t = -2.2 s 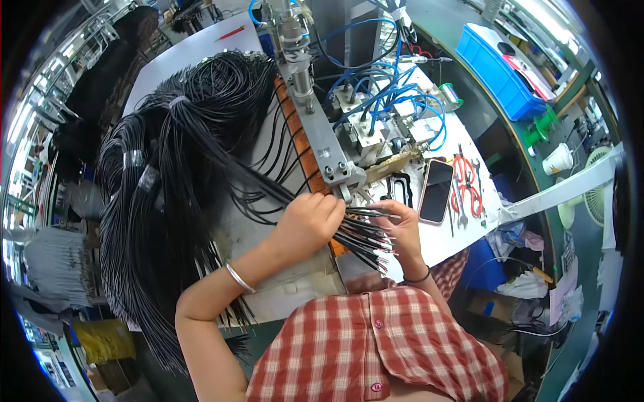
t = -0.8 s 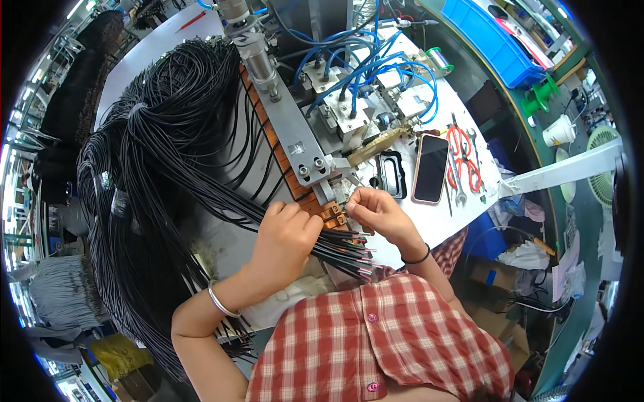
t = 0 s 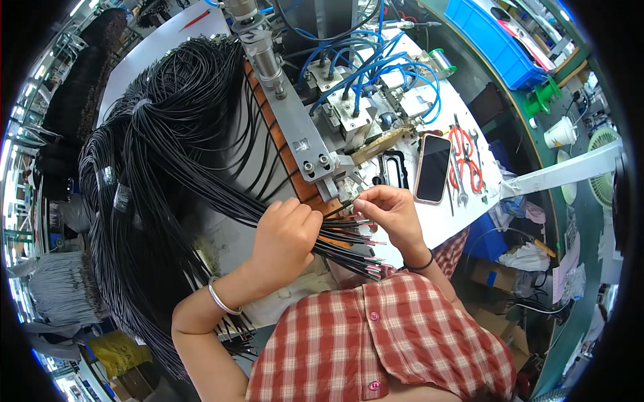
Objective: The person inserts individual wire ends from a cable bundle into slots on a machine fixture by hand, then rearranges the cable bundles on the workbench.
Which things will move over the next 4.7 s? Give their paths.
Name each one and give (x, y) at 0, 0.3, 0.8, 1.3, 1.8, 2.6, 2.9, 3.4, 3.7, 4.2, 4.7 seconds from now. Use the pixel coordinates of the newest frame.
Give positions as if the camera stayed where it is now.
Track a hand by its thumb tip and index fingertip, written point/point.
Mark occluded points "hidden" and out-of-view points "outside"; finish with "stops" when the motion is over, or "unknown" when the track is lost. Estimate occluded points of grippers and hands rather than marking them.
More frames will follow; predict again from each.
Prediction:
left hand: (305, 241)/(310, 231) (305, 240)/(311, 232) (305, 241)/(311, 234) (304, 240)/(313, 232) (302, 237)/(319, 218) (312, 235)/(324, 222) (311, 237)/(318, 228) (308, 237)/(315, 229) (302, 237)/(318, 220) stops
right hand: (356, 204)/(355, 204) (354, 215)/(352, 218) (351, 203)/(354, 210) (350, 204)/(355, 212) (350, 207)/(348, 204) (352, 208)/(355, 208) stops

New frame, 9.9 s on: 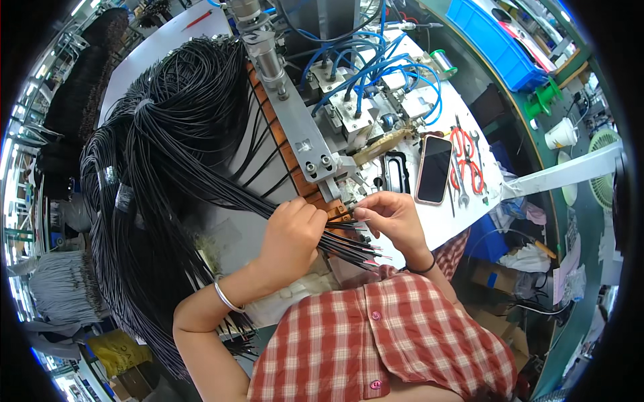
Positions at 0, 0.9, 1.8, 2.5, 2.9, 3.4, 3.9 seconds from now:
left hand: (307, 237)/(324, 221) (308, 239)/(316, 230) (311, 239)/(314, 235) (306, 238)/(323, 217) (311, 239)/(319, 226) stops

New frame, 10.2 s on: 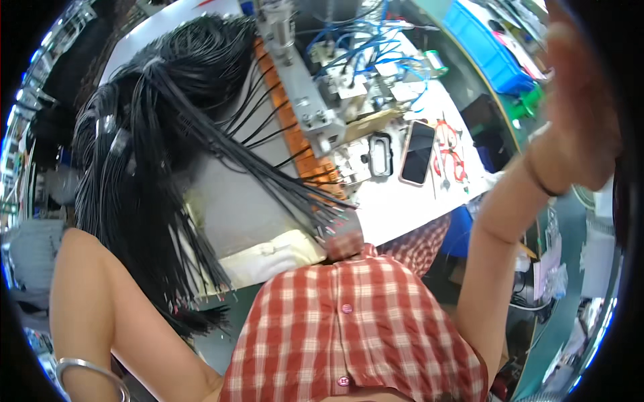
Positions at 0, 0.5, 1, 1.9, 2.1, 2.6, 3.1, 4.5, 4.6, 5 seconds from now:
bundle of black cables: (233, 152) (233, 152) (233, 152) (205, 140) (212, 125) (206, 135) stops

